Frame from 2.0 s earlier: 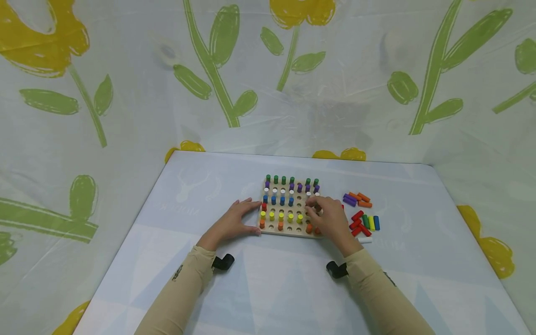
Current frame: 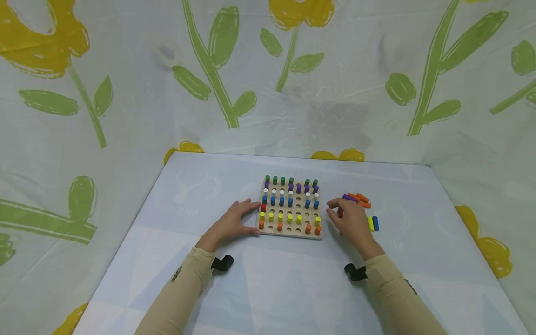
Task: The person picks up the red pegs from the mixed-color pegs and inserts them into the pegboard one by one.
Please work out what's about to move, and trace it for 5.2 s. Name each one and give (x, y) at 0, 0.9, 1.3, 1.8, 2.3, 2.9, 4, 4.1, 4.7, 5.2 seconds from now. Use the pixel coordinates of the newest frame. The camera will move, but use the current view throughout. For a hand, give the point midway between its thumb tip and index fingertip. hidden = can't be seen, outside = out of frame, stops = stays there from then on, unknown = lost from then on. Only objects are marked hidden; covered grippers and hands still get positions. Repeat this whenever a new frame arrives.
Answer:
right hand: (326, 209) (334, 210) (336, 211) (338, 213) (339, 213) (336, 215) (336, 218) (337, 217) (338, 215) (339, 211)

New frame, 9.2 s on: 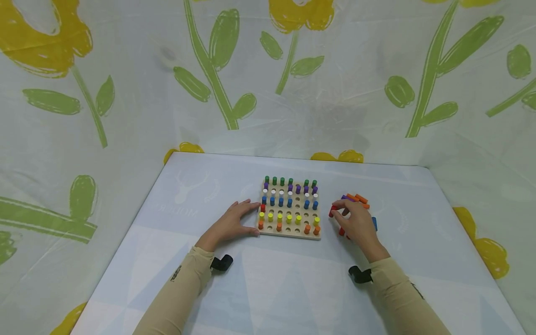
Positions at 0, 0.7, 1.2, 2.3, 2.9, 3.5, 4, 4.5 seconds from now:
red peg: (332, 211) (329, 210) (326, 211) (320, 210) (316, 210) (312, 210) (308, 209) (303, 208)
right hand: (332, 210) (329, 209) (326, 209) (319, 209) (315, 209) (311, 208) (306, 209) (301, 208)

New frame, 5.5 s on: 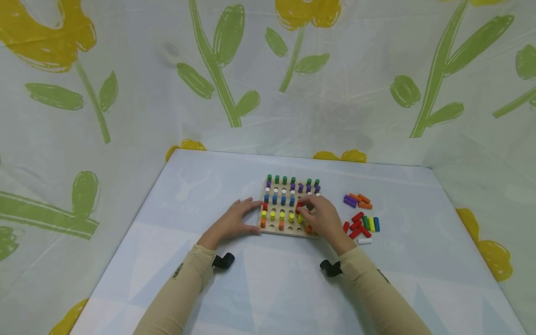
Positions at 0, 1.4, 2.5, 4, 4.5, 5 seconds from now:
red peg: (299, 207) (288, 206) (279, 206) (275, 206) stops
right hand: (296, 207) (286, 206) (277, 206) (272, 206) stops

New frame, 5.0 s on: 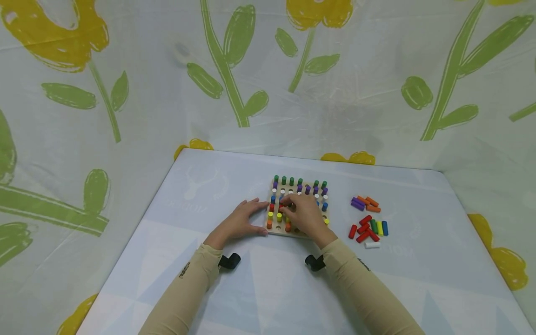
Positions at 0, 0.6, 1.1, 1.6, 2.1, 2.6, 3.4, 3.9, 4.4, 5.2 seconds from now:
right hand: (279, 207) (281, 206) (284, 206) (289, 205) (293, 206) (296, 206) (303, 206) (307, 207) (311, 207) (317, 208)

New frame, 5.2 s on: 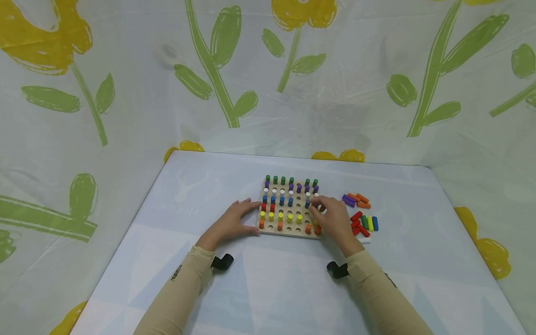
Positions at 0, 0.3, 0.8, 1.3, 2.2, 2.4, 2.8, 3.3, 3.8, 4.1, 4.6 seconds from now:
right hand: (308, 206) (310, 206) (315, 207) (319, 209) (326, 215) (328, 215) (331, 217) (334, 220) (336, 223) (338, 226) (339, 229)

